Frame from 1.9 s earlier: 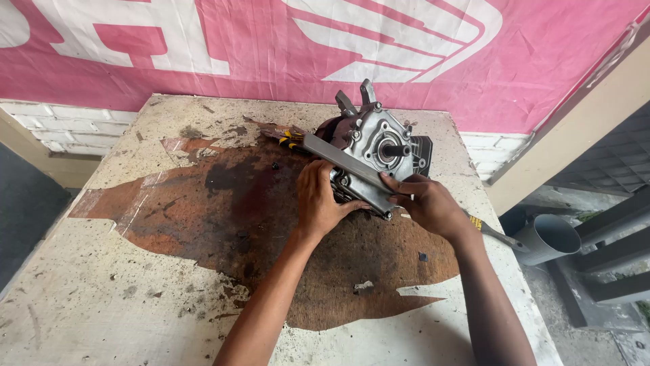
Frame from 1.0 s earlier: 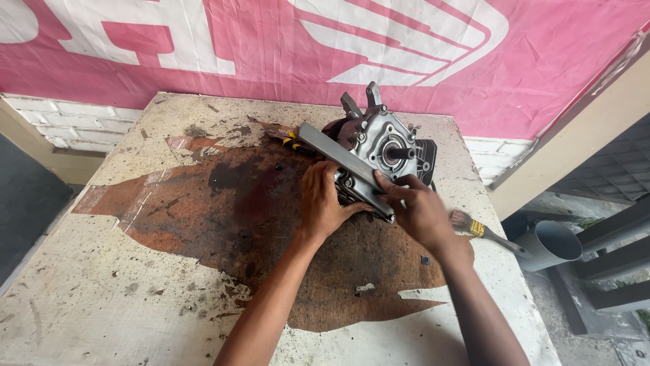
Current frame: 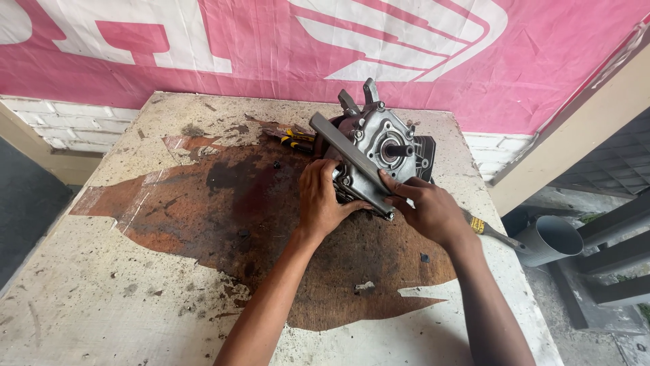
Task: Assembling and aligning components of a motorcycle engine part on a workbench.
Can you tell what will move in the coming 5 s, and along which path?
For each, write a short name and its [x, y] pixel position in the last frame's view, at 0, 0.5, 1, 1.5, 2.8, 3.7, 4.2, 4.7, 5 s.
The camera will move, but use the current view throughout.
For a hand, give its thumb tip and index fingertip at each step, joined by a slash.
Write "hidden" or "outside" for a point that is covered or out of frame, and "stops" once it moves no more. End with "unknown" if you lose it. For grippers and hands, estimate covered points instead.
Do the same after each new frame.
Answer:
left hand: [371, 207]/[340, 162] [371, 206]/[340, 161] [371, 205]/[340, 161] [372, 206]/[341, 161] [373, 205]/[341, 160] [383, 224]/[339, 169] unknown
right hand: [393, 199]/[385, 188] [380, 202]/[375, 189] [391, 206]/[384, 188] [385, 204]/[378, 185] [394, 207]/[384, 189] stops

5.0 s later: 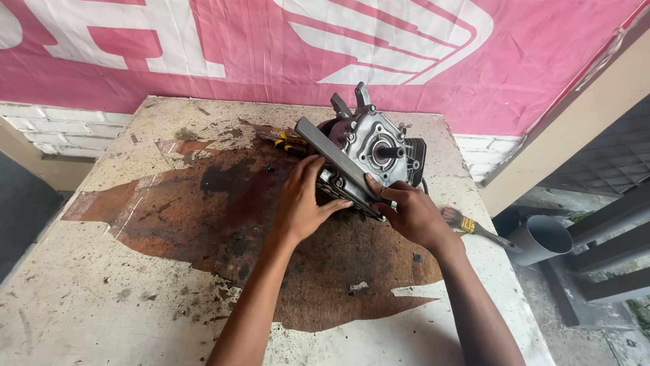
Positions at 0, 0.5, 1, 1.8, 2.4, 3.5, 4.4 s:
long flat grey metal bar: [336, 157] [337, 160] [345, 169] [341, 155] [343, 159] [344, 159] [341, 153]
right hand: [379, 208]/[369, 186] [381, 206]/[372, 192] [384, 212]/[376, 195] [377, 211]/[366, 183] [379, 216]/[364, 179] [383, 216]/[367, 177] [376, 212]/[363, 173]

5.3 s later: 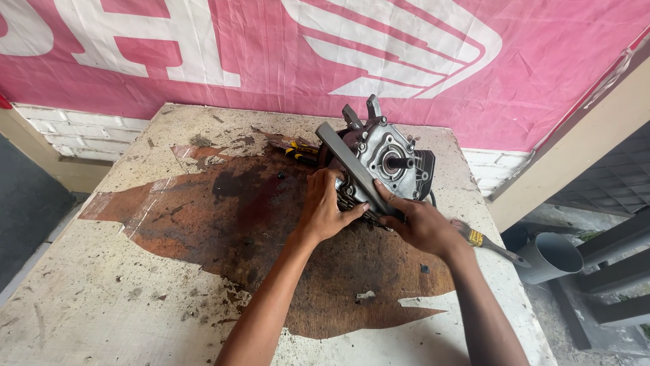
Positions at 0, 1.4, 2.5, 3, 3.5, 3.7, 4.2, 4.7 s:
long flat grey metal bar: [351, 165] [351, 160] [354, 162] [357, 161] [364, 174] [355, 162] [358, 171] [360, 169]
right hand: [388, 221]/[374, 184] [383, 220]/[372, 180] [385, 224]/[374, 187] [384, 222]/[378, 183] [395, 230]/[384, 193] [384, 224]/[375, 188] [390, 226]/[379, 192] [392, 226]/[385, 190]

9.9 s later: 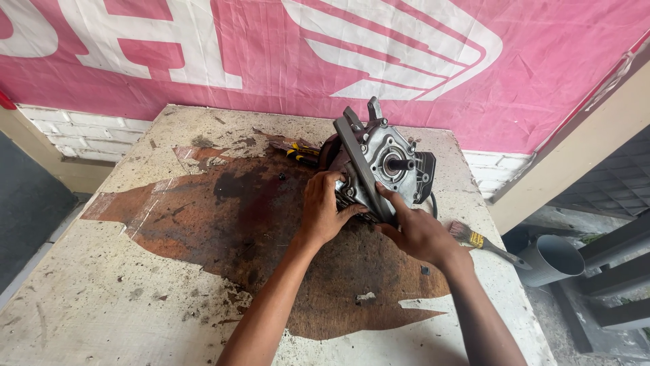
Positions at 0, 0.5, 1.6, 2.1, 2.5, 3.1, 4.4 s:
long flat grey metal bar: [359, 164] [359, 162] [361, 169] [351, 165] [346, 168] [356, 174] [348, 163]
right hand: [382, 229]/[379, 193] [381, 228]/[378, 192] [389, 231]/[383, 196] [385, 225]/[375, 192] [382, 220]/[370, 190] [386, 218]/[378, 195] [377, 217]/[372, 190]

